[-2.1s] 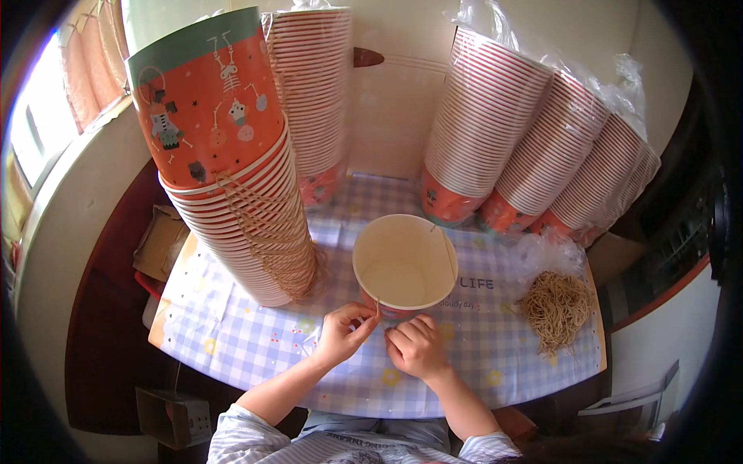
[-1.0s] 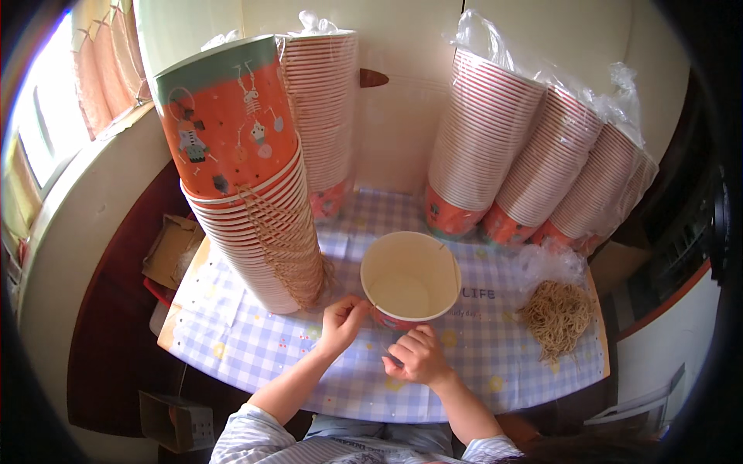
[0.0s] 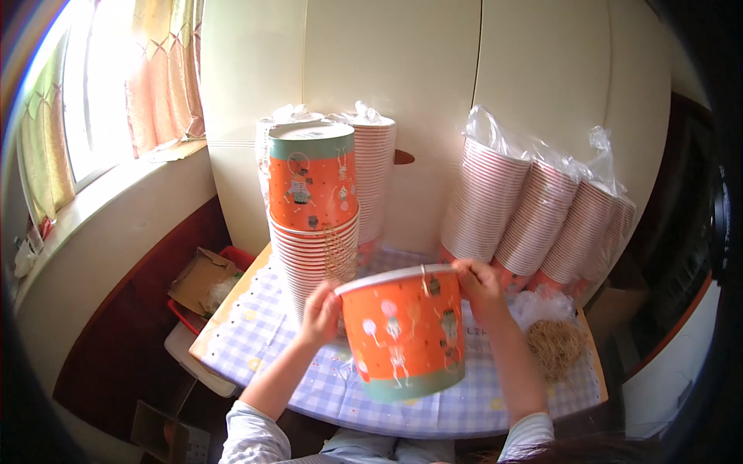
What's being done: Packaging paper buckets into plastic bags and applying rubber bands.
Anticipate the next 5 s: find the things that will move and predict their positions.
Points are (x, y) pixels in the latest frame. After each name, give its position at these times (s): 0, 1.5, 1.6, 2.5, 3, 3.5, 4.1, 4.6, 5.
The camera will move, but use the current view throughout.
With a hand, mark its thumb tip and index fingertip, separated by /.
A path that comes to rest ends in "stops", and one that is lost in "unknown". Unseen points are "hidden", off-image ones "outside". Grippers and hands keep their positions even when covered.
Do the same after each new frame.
orange paper bucket with twine handle: (403, 333) (319, 171) (319, 173) (317, 183) (321, 179) (299, 179) (372, 187) (417, 207) (426, 212)
stack of paper buckets with twine handles: (316, 232) (316, 232) (316, 232) (317, 252) (321, 245) (307, 245) (371, 253) (407, 269) (415, 269)
left hand: (331, 293)/(345, 290) (305, 193)/(280, 174) (305, 196)/(281, 176) (307, 213)/(280, 190) (267, 293)/(265, 285) (276, 287)/(293, 283) (317, 287)/(334, 285) (352, 300)/(358, 299) (357, 304)/(363, 304)
right hand: (458, 267)/(448, 269) (331, 206)/(362, 139) (332, 211)/(364, 142) (332, 232)/(357, 178) (383, 349)/(391, 321) outside outside outside outside/(485, 462)

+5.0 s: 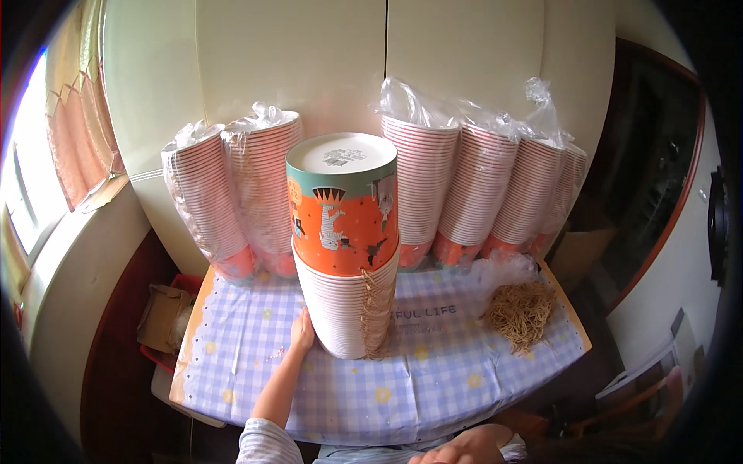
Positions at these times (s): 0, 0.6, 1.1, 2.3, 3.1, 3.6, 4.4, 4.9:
clear plastic bag: (503, 271) (503, 271) (498, 270) (455, 326) (446, 331) (382, 254) (390, 275) (383, 199)
left hand: (302, 311)/(309, 308) (308, 319)/(314, 314) (303, 346)/(307, 341) (332, 365)/(333, 366) (413, 387)/(427, 375) (301, 160)/(303, 183) (300, 250)/(310, 246) (310, 311)/(305, 307)
right hand: outside (464, 309)/(466, 301) (465, 310)/(468, 311) (548, 300)/(545, 299) (451, 374)/(428, 305) (470, 167)/(453, 174) (407, 254)/(404, 254) (375, 311)/(375, 303)

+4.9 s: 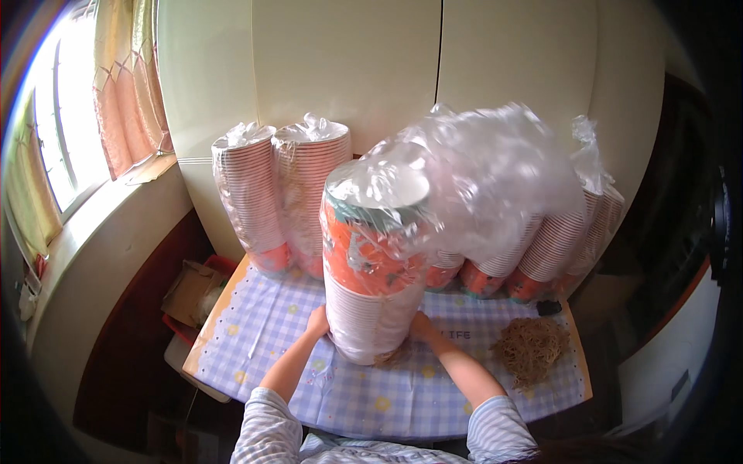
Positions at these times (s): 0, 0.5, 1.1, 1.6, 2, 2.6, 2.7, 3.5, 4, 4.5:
orange paper bucket with twine handle: (374, 232) (374, 232) (374, 232) (374, 232) (383, 230) (383, 231) (381, 232) (373, 236) (379, 231) (455, 244)
stack of paper buckets with twine handles: (371, 281) (371, 281) (371, 281) (371, 281) (379, 277) (379, 277) (378, 277) (369, 283) (376, 279) (419, 283)
clear plastic bag: (430, 215) (427, 208) (385, 242) (378, 251) (381, 251) (381, 255) (379, 255) (369, 263) (377, 260) (438, 264)
left hand: (340, 310)/(335, 305) (328, 231)/(327, 196) (333, 322)/(332, 302) (320, 302)/(295, 254) (354, 263)/(328, 215) (345, 293)/(325, 242) (342, 300)/(325, 251) (325, 335)/(334, 326) (328, 328)/(336, 315) (329, 340)/(334, 336)
right hand: (401, 320)/(403, 313) (414, 253)/(412, 236) (402, 299)/(405, 282) (450, 306)/(460, 245) (398, 282)/(435, 215) (400, 295)/(433, 235) (402, 302)/(432, 241) (404, 336)/(405, 323) (418, 242)/(425, 187) (518, 286)/(527, 228)

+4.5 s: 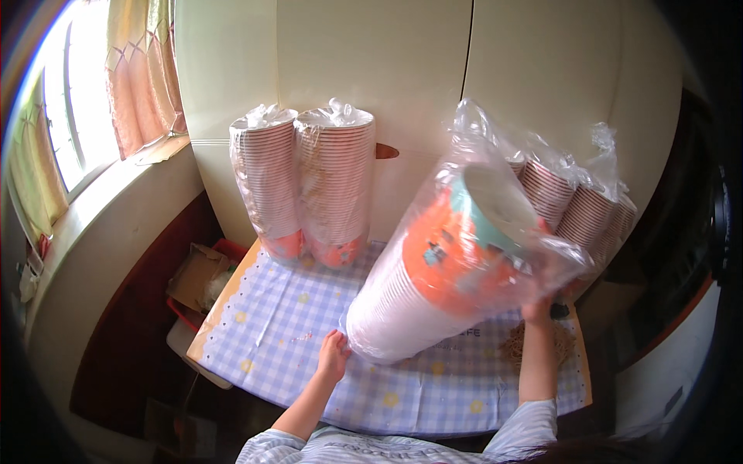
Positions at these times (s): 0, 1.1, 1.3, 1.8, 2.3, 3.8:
orange paper bucket with twine handle: (470, 241) (490, 359) (458, 350) (427, 364) (440, 372) (440, 373)
stack of paper buckets with twine handles: (432, 278) (398, 346) (355, 319) (418, 276) (482, 296) (471, 301)
clear plastic bag: (450, 261) (391, 345) (346, 316) (416, 276) (478, 295) (505, 200)
left hand: (336, 332)/(341, 328) (295, 322)/(290, 324) (272, 314)/(258, 309) (469, 266)/(431, 249) (541, 307)/(527, 268) (418, 74)/(404, 64)
right hand: (532, 284)/(542, 229) (515, 389)/(500, 368) (469, 375)/(455, 361) (456, 375)/(448, 369) (504, 346)/(513, 319) (618, 65)/(614, 62)

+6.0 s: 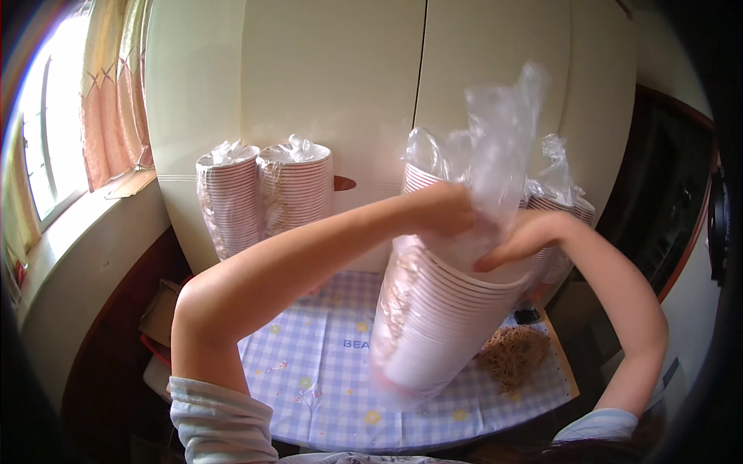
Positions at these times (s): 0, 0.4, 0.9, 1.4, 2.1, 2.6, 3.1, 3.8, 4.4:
clear plastic bag: (453, 261) (449, 283) (444, 290) (454, 267) (462, 253) (471, 239) (475, 223) (470, 241) (459, 242)
left hand: (456, 226)/(454, 222) (453, 275)/(458, 267) (462, 276)/(463, 268) (476, 194)/(480, 195) (540, 196)/(530, 165) (529, 141)/(522, 151) (476, 15)/(473, 11) (545, 123)/(522, 96) (504, 76)/(505, 95)
right hand: (479, 270)/(464, 237) (450, 287)/(435, 266) (437, 288)/(431, 271) (469, 218)/(458, 193) (444, 94)/(439, 69) (529, 19)/outside (499, 30)/(474, 1) outside (510, 139)/(460, 166)

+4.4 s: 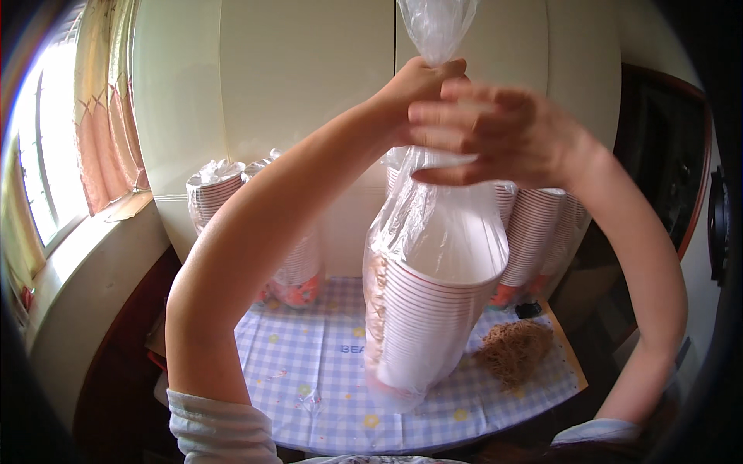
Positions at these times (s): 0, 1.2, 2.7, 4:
clear plastic bag: (432, 244) (426, 293) (433, 276) (426, 276)
left hand: (462, 68)/(468, 88) (466, 196)/(457, 197) (445, 183)/(440, 185) (419, 219)/(419, 205)
right hand: (475, 132)/(416, 167) (425, 257)/(430, 257) (440, 237)/(416, 227) (442, 222)/(409, 175)

